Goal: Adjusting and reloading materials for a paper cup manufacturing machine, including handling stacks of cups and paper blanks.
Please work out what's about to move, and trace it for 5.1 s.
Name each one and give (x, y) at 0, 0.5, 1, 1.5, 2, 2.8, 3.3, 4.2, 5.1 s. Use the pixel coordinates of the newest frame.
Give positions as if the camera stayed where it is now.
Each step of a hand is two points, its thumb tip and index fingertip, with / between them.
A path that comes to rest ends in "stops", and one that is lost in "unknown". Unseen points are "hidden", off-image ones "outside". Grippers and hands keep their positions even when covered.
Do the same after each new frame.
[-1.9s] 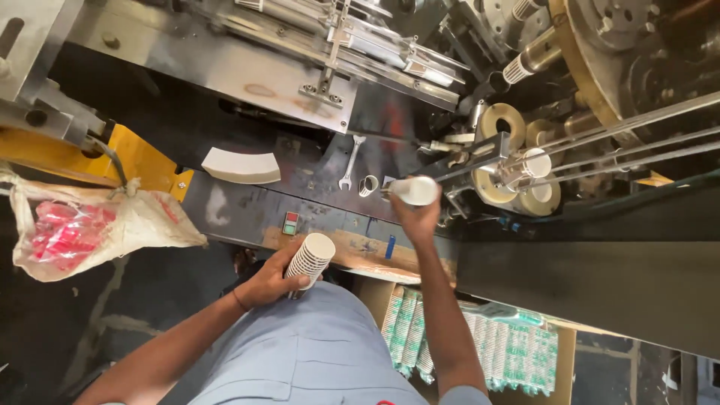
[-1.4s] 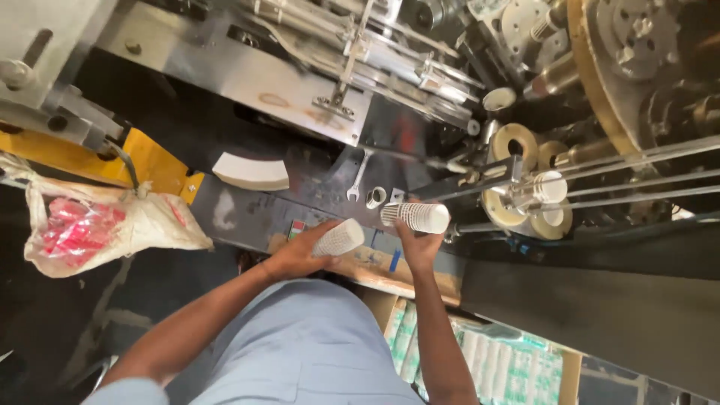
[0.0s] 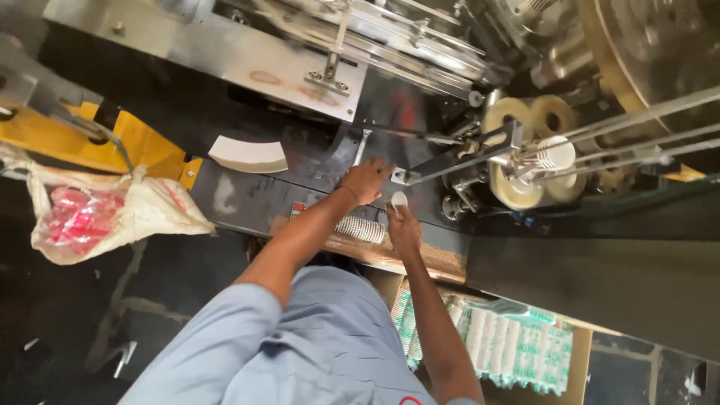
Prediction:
single paper cup: hidden (360, 203) (346, 217) (333, 229) (345, 218) hidden hidden hidden hidden
single paper cup: (399, 204) (401, 218) (362, 217) hidden hidden hidden hidden hidden hidden
small stack of striped paper cups: (549, 155) (549, 155) (549, 155) (549, 155) (549, 155) (549, 155) (549, 155) (394, 232) (382, 241)
left hand: (377, 195)/(390, 169) (352, 197)/(365, 188) (341, 211)/(355, 205) (329, 219)/(342, 214) (343, 237)/(339, 226) (276, 226)/(273, 214) (277, 221)/(275, 208) (372, 226)/(385, 209) (366, 258)/(380, 221)
right hand: (389, 212)/(396, 208) (391, 228)/(399, 214) (355, 233)/(353, 221) (328, 240)/(343, 200) (362, 218)/(351, 203) (330, 206)/(355, 184) (544, 179)/(616, 179) (387, 252)/(411, 216) (393, 255)/(410, 223)

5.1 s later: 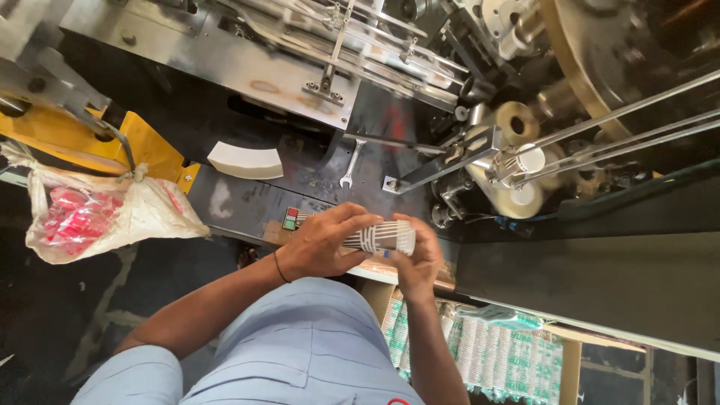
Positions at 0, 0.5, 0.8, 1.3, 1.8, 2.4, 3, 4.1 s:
long stack of paper cups: (308, 220) (308, 220) (308, 220) (334, 224) (347, 225) (335, 220) (336, 224) (324, 214)
small stack of striped paper cups: (379, 237) (364, 232) (390, 234) (401, 239) hidden hidden hidden hidden
left hand: (363, 255)/(377, 219) (368, 250)/(373, 219) (377, 243)/(390, 224) (308, 230)/(319, 205) (347, 243)/(355, 214) (370, 249)/(387, 228) (373, 251)/(391, 231) (364, 242)/(381, 222)
right hand: (387, 254)/(403, 224) (432, 254)/(432, 220) (384, 248)/(404, 218) (389, 243)/(411, 231) (380, 251)/(387, 230) (426, 255)/(431, 243) (556, 176)/(550, 169) (392, 266)/(396, 254)

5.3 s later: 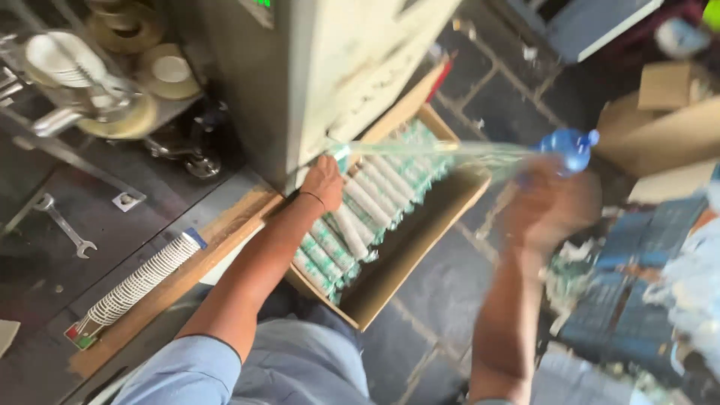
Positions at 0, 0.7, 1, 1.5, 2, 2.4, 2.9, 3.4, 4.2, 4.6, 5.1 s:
long stack of paper cups: (137, 283) (137, 283) (137, 283) (137, 283) (141, 294) (86, 283) (62, 286) (152, 270) (174, 328) (135, 401) outside
clear plastic sleeve with green print: (439, 152) (237, 321) (187, 361) (136, 377) (112, 359) (93, 344) (68, 325) (150, 276) (171, 355) outside (163, 377)
left hand: (331, 187)/(330, 171) (226, 318)/(231, 317) (159, 365)/(170, 355) (104, 366)/(108, 349) (115, 323)/(94, 304) (65, 315)/(21, 295) (33, 291)/(45, 283) (124, 277)/(131, 270) (133, 369)/(144, 338) (150, 400)/(124, 398) (177, 388)/(178, 384)
right hand: (475, 182)/(473, 180) (236, 310)/(237, 304) (186, 343)/(188, 345) (111, 383)/(105, 380) (177, 271)/(155, 260) (116, 298)/(95, 272) (67, 287)/(53, 289) (162, 259)/(156, 265) (165, 247)/(159, 245) outside (176, 393)/(151, 380)

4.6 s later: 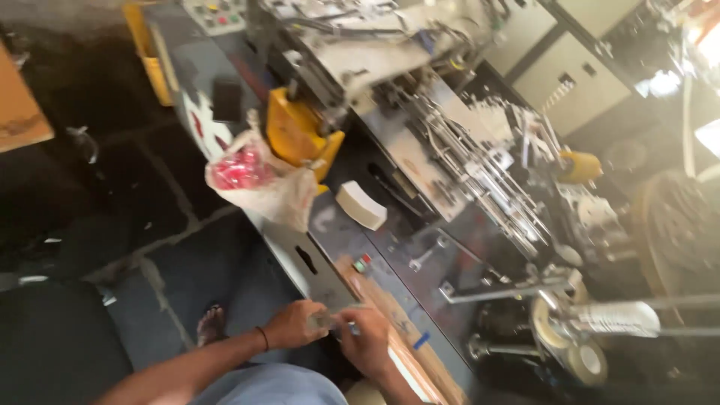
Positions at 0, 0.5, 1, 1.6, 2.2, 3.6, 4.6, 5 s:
long stack of paper cups: (334, 323) (309, 300) (288, 279) (242, 295) outside (382, 391) hidden hidden
clear plastic sleeve with green print: (327, 321) (308, 292) (282, 266) (244, 289) outside (382, 391) hidden hidden
left hand: (328, 329)/(329, 301) (296, 302)/(295, 297) (279, 237)/(284, 238) (260, 255)/(268, 258) (269, 390)/(271, 391) outside/(330, 403) outside/(287, 400) (158, 351)/(154, 344)
right hand: (328, 317)/(333, 316) (295, 305)/(309, 283) (269, 272)/(255, 284) (261, 258)/(258, 265) outside (371, 399)/(396, 391) outside (346, 381)/(349, 373)

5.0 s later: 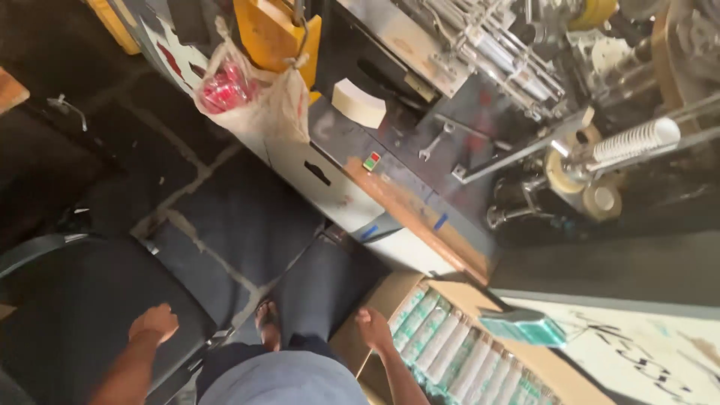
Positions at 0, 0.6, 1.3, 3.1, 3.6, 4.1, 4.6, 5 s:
stack of curved paper blanks: (358, 104) (358, 104) (339, 104) hidden hidden hidden (329, 102) (331, 122)
left hand: (175, 320)/(171, 315) (298, 144)/(294, 131) (326, 107)/(339, 89) outside outside outside (323, 106)/(326, 99) (318, 124)/(321, 111)
right hand: (360, 318)/(362, 311) (367, 141)/(374, 139) (348, 107)/(355, 83) unknown

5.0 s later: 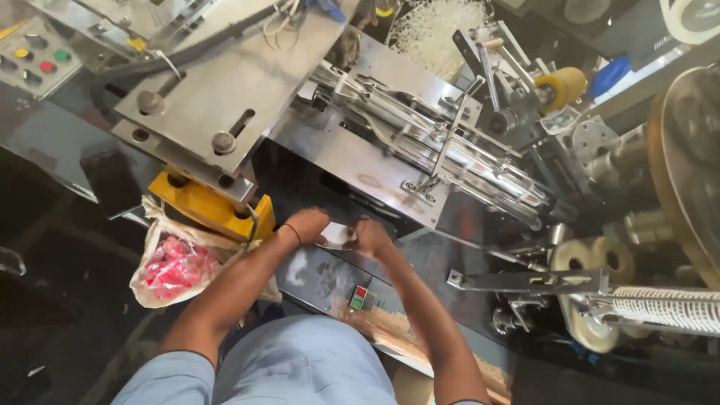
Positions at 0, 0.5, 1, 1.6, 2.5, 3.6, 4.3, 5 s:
stack of curved paper blanks: (335, 234) (338, 230) (325, 220) (332, 225) (332, 218) (332, 218) (331, 218) (320, 206)
thin stack of curved paper blanks: hidden hidden (319, 270) (315, 269) (321, 260) (329, 267) (318, 260) (313, 252)
left hand: (322, 241)/(322, 225) (326, 240)/(333, 221) (315, 275)/(324, 244) (321, 237)/(327, 217) (314, 257)/(325, 227) (313, 266)/(325, 257) (322, 227)/(331, 205) (290, 258)/(313, 236)
right hand: (345, 250)/(352, 234) (348, 246)/(350, 217) (328, 278)/(330, 248) (341, 245)/(345, 217) (341, 246)/(341, 232) (343, 282)/(339, 258) (334, 233)/(344, 207) (329, 266)/(325, 242)

